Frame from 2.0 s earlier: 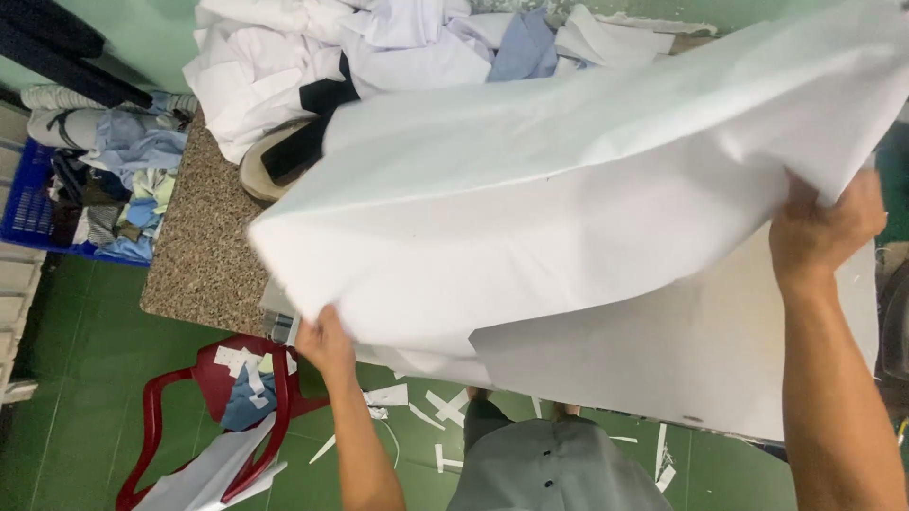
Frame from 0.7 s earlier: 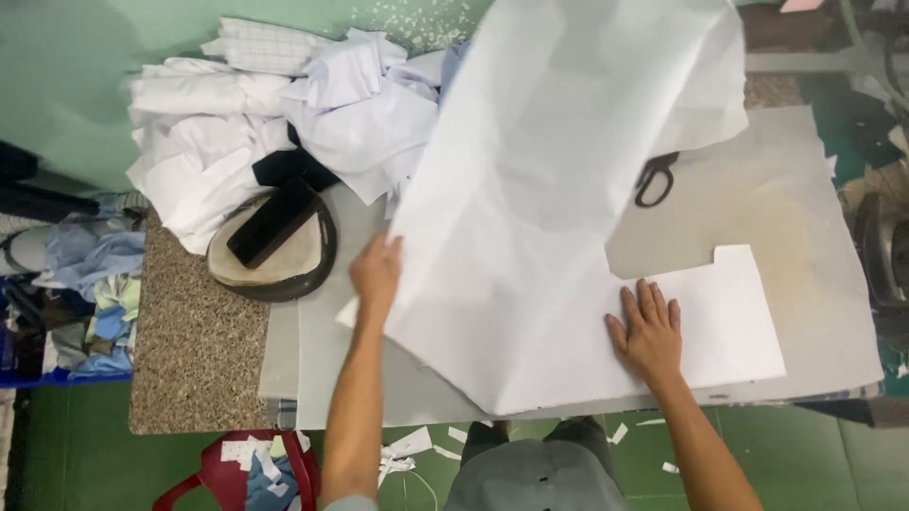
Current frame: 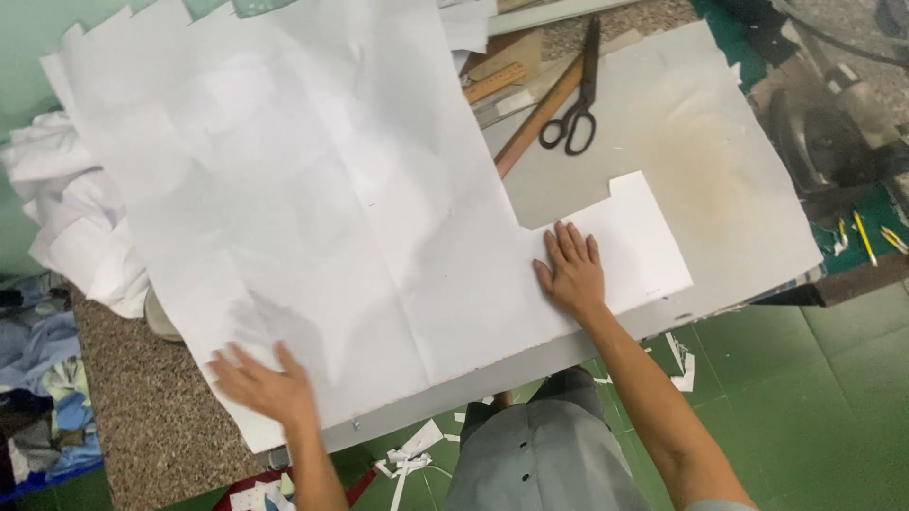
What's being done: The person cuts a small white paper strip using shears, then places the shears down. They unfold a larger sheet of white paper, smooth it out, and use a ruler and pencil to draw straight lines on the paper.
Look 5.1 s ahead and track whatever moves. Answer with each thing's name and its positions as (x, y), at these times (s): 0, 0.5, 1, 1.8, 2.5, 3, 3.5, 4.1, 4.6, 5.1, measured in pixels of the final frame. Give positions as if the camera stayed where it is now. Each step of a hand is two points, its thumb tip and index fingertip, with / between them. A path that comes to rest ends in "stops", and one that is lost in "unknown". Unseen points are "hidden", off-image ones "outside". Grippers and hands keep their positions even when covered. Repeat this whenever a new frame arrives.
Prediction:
large white paper sheet: (320, 220) (382, 225) stops
clear rounded ruler with red label: hidden outside outside (846, 217) (623, 261) (568, 270) (537, 270) (415, 295) (584, 288) (547, 328)
short yellow pencil: (895, 238) (895, 238) (895, 238) (895, 238) (835, 256) (784, 271) (775, 275) (614, 274) (691, 228) (639, 273)
left hand: (275, 341)/(226, 346) (466, 331)/(432, 300) (813, 279)/(822, 238) (813, 236)/(807, 231) (624, 308)/(591, 278) (559, 292)/(553, 260) (533, 292)/(518, 271) (421, 319)/(399, 303) (569, 317)/(563, 291) (562, 339)/(538, 323)
right hand: (537, 262)/(548, 231) (692, 267)/(706, 246) outside (859, 283)/(870, 265) (883, 227)/(887, 235) (785, 277)/(787, 259) (754, 284)/(782, 258) (606, 288)/(615, 257) (683, 245)/(700, 211) (635, 276)/(634, 267)

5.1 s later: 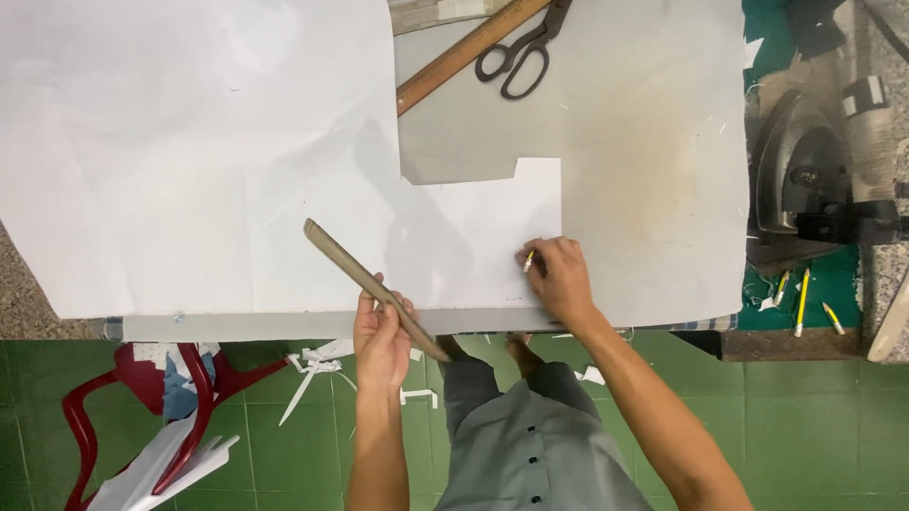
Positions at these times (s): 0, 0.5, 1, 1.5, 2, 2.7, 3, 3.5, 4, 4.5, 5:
clear rounded ruler with red label: (375, 290) (441, 278) (472, 277) (473, 275) (478, 276) (476, 274) (475, 273) (468, 274) (474, 276) (477, 273) (484, 274)
short yellow pencil: (530, 260) (536, 302) (585, 286) (560, 250) (563, 251) (519, 229) (469, 241) (434, 255) (490, 281) (549, 307) hidden
left hand: (391, 306)/(380, 281) (463, 287)/(466, 271) (434, 310)/(416, 292) (531, 327)/(504, 282) (539, 327)/(510, 282) (530, 325)/(509, 280) (525, 324)/(508, 279) (528, 321)/(510, 281) (519, 316)/(516, 279) (476, 281)/(516, 276) (454, 276)/(521, 279)
right hand: (523, 261)/(523, 253) (521, 295)/(525, 285) (566, 291)/(582, 266) (564, 247)/(553, 234) (558, 250)/(557, 237) (506, 239)/(508, 229) (472, 241)/(471, 235) (443, 256)/(443, 257) (541, 263)/(545, 268) (559, 315)/(553, 318) (420, 311)/(422, 324)

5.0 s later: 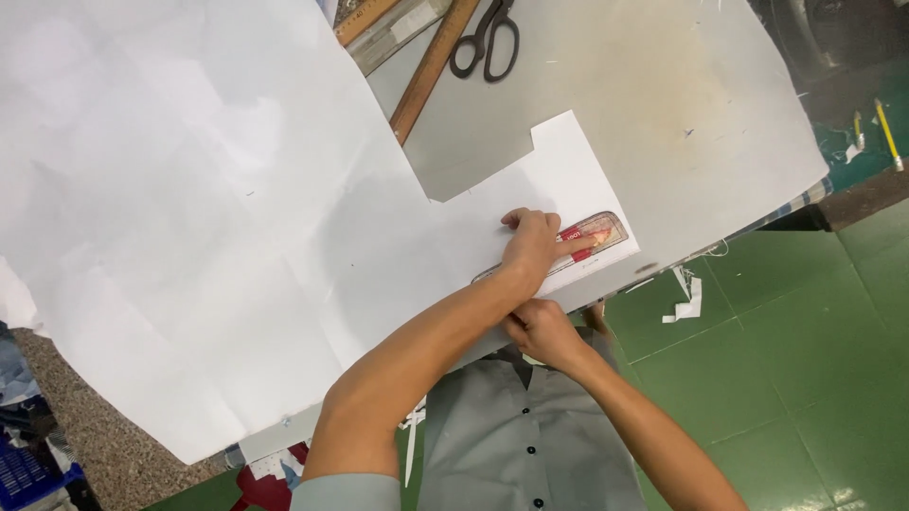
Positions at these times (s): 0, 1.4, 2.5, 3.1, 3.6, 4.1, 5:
clear rounded ruler with red label: (554, 251) (548, 256) hidden (539, 258) (534, 238) (527, 225) (509, 228)
short yellow pencil: hidden (631, 269) hidden hidden (625, 257) (627, 195) (476, 221)
left hand: (525, 266)/(592, 239) (593, 276)/(575, 248) (586, 283)/(557, 252) (589, 285)/(564, 258) (592, 258)/(565, 227) (594, 248)/(559, 215) (586, 243)/(554, 212)
right hand: (506, 315)/(513, 326) (636, 273)/(634, 270) (473, 298)/(480, 291) (588, 219)/(595, 225) (642, 255)/(632, 258) (642, 197)/(629, 190) (481, 216)/(479, 217)

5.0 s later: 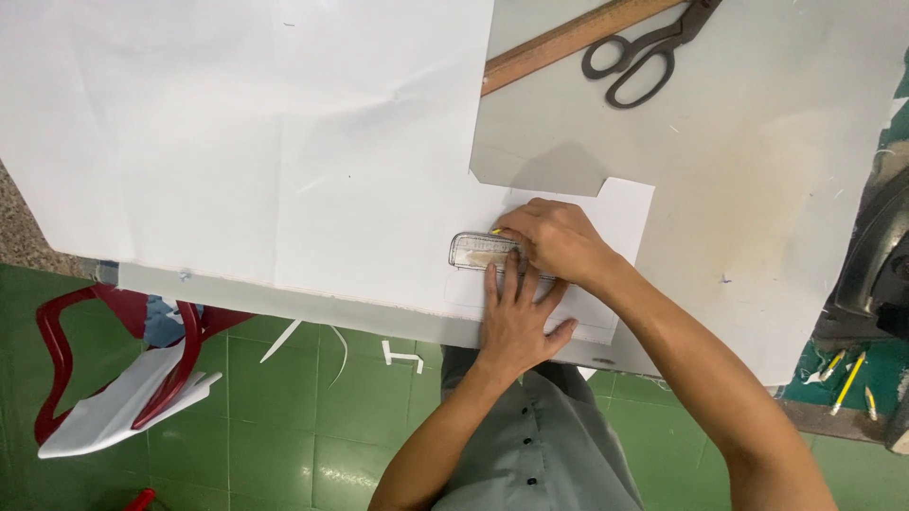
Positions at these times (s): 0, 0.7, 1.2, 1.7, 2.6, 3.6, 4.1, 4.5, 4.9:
clear rounded ruler with red label: (518, 255) (534, 261) (540, 260) (538, 258) (503, 262) (531, 259) (542, 257) (536, 260) (533, 258)
short yellow pencil: (497, 231) (614, 261) (492, 300) (523, 279) hidden hidden hidden hidden (605, 333)
left hand: (574, 317)/(568, 274) (567, 314)/(576, 276) (510, 253)/(581, 277) (518, 250)/(582, 273) (540, 308)/(525, 269) (511, 296)/(538, 260) (500, 254)/(545, 259) (485, 259)/(544, 259) (567, 318)/(549, 265)
right hand: (505, 231)/(502, 229) (630, 274)/(629, 279) (499, 312)/(497, 304) (529, 292)/(529, 288) (457, 250)/(457, 253) (691, 273)/(655, 266) (460, 280)/(457, 278) (586, 301)/(585, 294) (613, 347)/(603, 336)

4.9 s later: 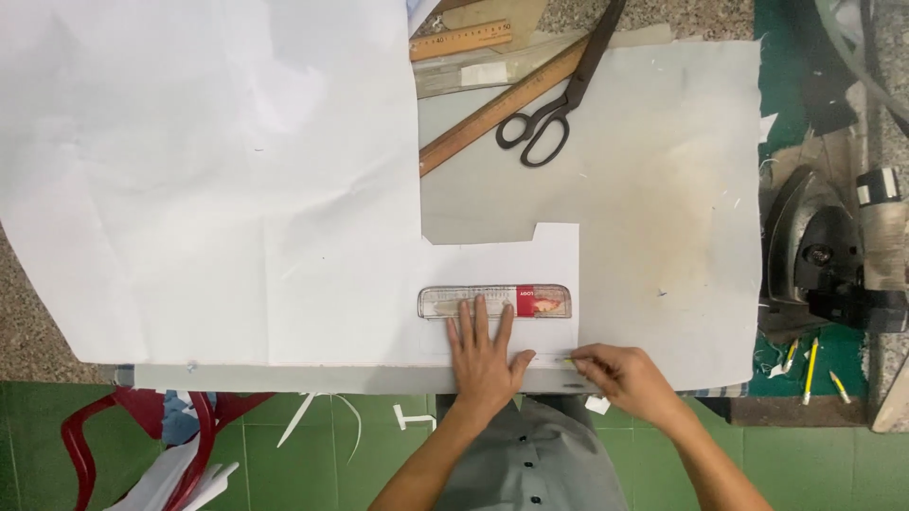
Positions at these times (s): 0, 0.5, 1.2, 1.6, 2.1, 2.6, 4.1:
clear rounded ruler with red label: (494, 301) (498, 265) (494, 264) (489, 262) (475, 263) (494, 264) (500, 264)
short yellow pencil: (570, 358) (566, 255) (419, 270) (420, 273) hidden hidden (624, 284)
left hand: (533, 349)/(509, 305) (544, 311)/(518, 270) (538, 302)/(515, 273) (528, 304)/(514, 268) (525, 302)/(516, 273) (529, 305)/(530, 268) (474, 267)/(536, 266)
right hand: (578, 369)/(570, 360) (576, 258)/(566, 252) (430, 260)/(424, 270) (426, 266)/(428, 271) (431, 240)/(446, 251) (541, 245)/(550, 255) (630, 290)/(625, 281)

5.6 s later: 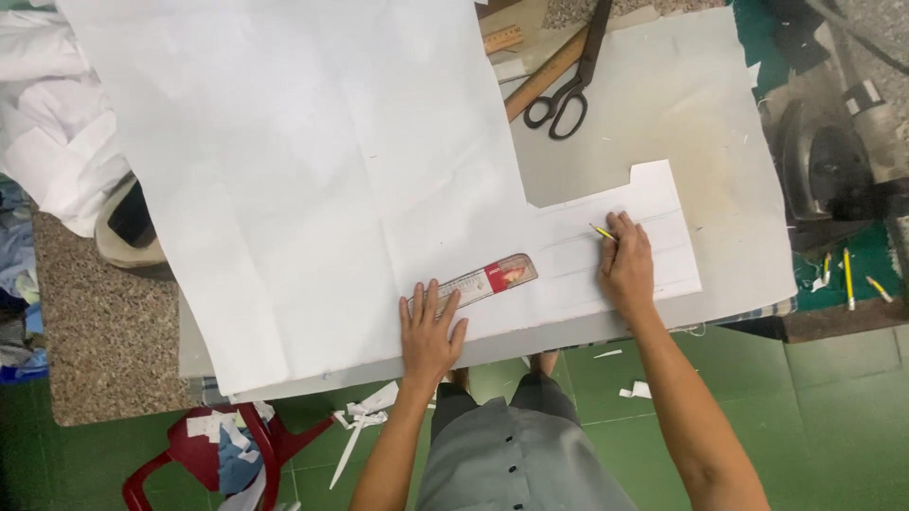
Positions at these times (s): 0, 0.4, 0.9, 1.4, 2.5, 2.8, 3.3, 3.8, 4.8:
clear rounded ruler with red label: (473, 285) (480, 299) (485, 308) (483, 307) (481, 307) (479, 307) (462, 312) (477, 312) (477, 309)
short yellow pencil: (604, 233) (604, 230) (609, 232) (592, 256) (534, 276) (488, 270) (425, 310) hidden hidden
left hand: (466, 320)/(459, 291) (513, 325)/(497, 298) (543, 333)/(526, 301) (538, 337)/(516, 305) (539, 336)/(511, 303) (533, 337)/(508, 304) (527, 339)/(502, 308) (526, 336)/(496, 303) (522, 336)/(510, 299)
right hand: (608, 235)/(613, 230) (606, 236)/(612, 221) (614, 235)/(616, 223) (596, 267)/(595, 256) (547, 281)/(543, 274) (496, 271)/(489, 268) (434, 304)/(431, 307) (426, 327)/(425, 328) (506, 287)/(513, 293)

